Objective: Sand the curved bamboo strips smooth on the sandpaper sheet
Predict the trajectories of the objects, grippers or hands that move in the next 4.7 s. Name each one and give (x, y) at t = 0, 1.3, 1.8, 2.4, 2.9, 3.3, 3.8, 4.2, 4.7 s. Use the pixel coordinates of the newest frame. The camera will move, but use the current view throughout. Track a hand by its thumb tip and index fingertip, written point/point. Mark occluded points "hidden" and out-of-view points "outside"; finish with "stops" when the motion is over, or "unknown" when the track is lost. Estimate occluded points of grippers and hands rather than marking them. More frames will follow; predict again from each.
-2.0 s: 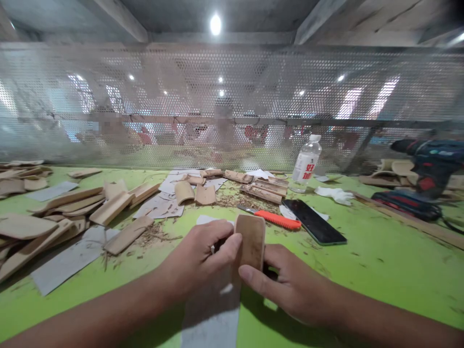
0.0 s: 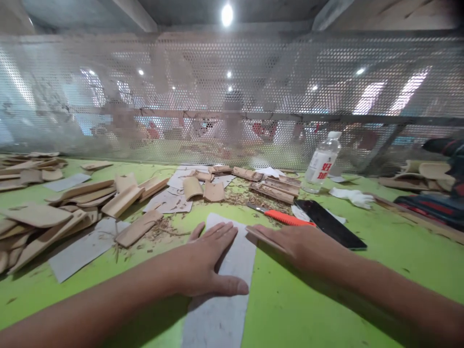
curved bamboo strip: (272, 246) (261, 276) (256, 299) (266, 243) (265, 253) (263, 251) (278, 239) (286, 253) (286, 266)
long gray sandpaper sheet: (220, 280) (207, 293) (208, 294) (216, 293) stops
left hand: (247, 298)/(234, 229) (238, 310)/(239, 237) (236, 313)/(239, 239) (257, 249)/(254, 251) (253, 244)/(234, 262) (252, 242)/(246, 252) (264, 247)/(242, 287) (285, 290)/(252, 341) (278, 264)/(246, 280)
right hand: (264, 259)/(245, 245) (262, 273)/(240, 259) (259, 287)/(235, 270) (267, 246)/(249, 238) (255, 270)/(258, 290) (254, 273)/(252, 284) (272, 249)/(274, 243) (272, 272)/(249, 254) (272, 260)/(258, 274)

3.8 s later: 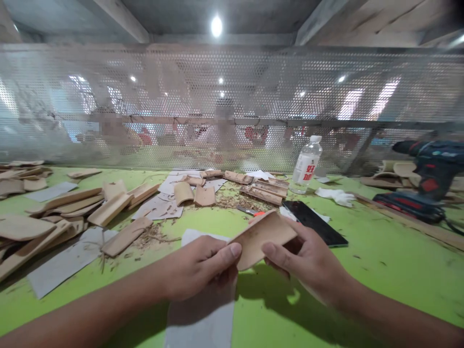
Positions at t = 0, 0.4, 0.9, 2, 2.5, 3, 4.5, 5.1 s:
curved bamboo strip: (261, 239) (268, 251) (268, 264) (258, 242) (261, 229) (256, 262) (283, 201) (284, 199)
long gray sandpaper sheet: (203, 295) (203, 295) (203, 295) (204, 296) (215, 287) (217, 269) (233, 211) (233, 207)
left hand: (248, 247)/(228, 288) (266, 287)/(237, 340) (258, 262)/(232, 281) (220, 329)/(228, 239) (212, 252)/(204, 230) (203, 217)/(201, 205) (198, 195)/(193, 211) (198, 193)/(195, 207)
right hand: (254, 249)/(259, 243) (254, 271)/(236, 255) (255, 259)/(245, 274) (246, 241)/(258, 244) (253, 235)/(256, 232) (250, 264)/(255, 265) (285, 190)/(279, 193) (281, 192)/(278, 193)

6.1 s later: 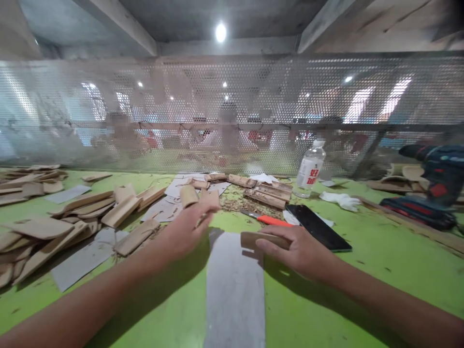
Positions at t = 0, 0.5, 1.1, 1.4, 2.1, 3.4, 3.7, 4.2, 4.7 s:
curved bamboo strip: (264, 242) (261, 248) (254, 254) (250, 274) (258, 258) (257, 302) (261, 303) (251, 294) (260, 250)
long gray sandpaper sheet: (235, 288) (236, 295) (234, 298) (235, 304) (234, 302) hidden (235, 295) stops
left hand: (214, 220)/(222, 212) (241, 293)/(232, 232) (241, 299)/(230, 228) stops
right hand: (257, 244)/(253, 246) (252, 258)/(259, 271) (245, 265)/(260, 284) (245, 267)/(259, 287) (247, 270)/(259, 288) (250, 294)/(264, 313) (252, 293)/(258, 303) (245, 283)/(256, 297) (254, 257)/(258, 268)

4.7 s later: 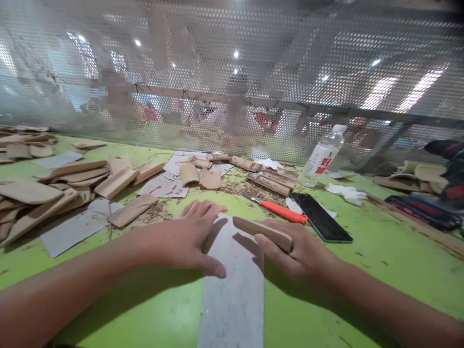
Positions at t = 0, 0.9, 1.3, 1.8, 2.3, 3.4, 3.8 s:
curved bamboo strip: (262, 234) (250, 238) (249, 236) (253, 226) hidden (249, 232) (259, 231)
long gray sandpaper sheet: (234, 275) (239, 287) stops
left hand: (229, 286)/(229, 214) (224, 304)/(229, 208) (229, 298)/(230, 210) (228, 298)/(230, 213) (229, 297)/(231, 214) (236, 297)/(230, 216) (230, 300)/(230, 213)
right hand: (256, 241)/(258, 252) (245, 247)/(245, 252) (242, 250)/(253, 258) (244, 242)/(257, 256) unknown

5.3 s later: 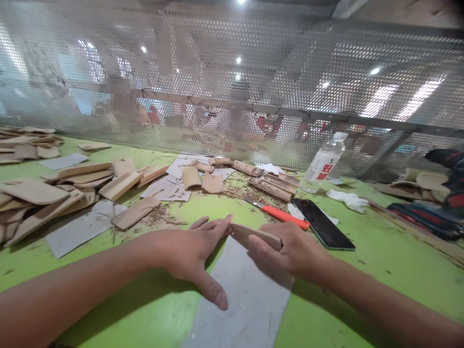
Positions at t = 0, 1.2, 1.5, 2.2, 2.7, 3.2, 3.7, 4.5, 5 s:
curved bamboo strip: (255, 238) (265, 229) (268, 225) (284, 256) (284, 209) (276, 234) (269, 247) (268, 254) (265, 265)
long gray sandpaper sheet: (242, 295) (240, 295) (240, 297) (239, 307) (213, 284) (202, 253) (188, 253) (188, 256) (188, 258)
left hand: (220, 316)/(229, 219) (223, 316)/(234, 222) (223, 318)/(234, 223) (221, 336)/(246, 242) (238, 279)/(262, 257) (243, 277)/(248, 250) (250, 295)/(243, 228) (246, 308)/(247, 240) (245, 309)/(248, 239)
right hand: (248, 245)/(262, 264) (264, 222)/(282, 242) (267, 216)/(283, 238) (280, 242)/(304, 252) (283, 199)/(279, 217) (271, 221)/(271, 245) (264, 244)/(256, 237) (259, 257)/(245, 234) (257, 271)/(240, 246)

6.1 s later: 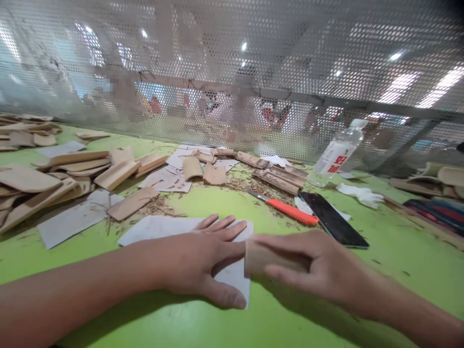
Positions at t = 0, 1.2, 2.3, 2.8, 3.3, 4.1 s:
curved bamboo strip: (274, 260) (272, 275) (262, 299) (277, 280) (278, 285) (277, 295)
right hand: (267, 263)/(250, 235) (265, 280)/(244, 255) (259, 285)/(241, 277) (270, 287)/(247, 277) (273, 298)/(258, 299) (273, 283)/(246, 271)

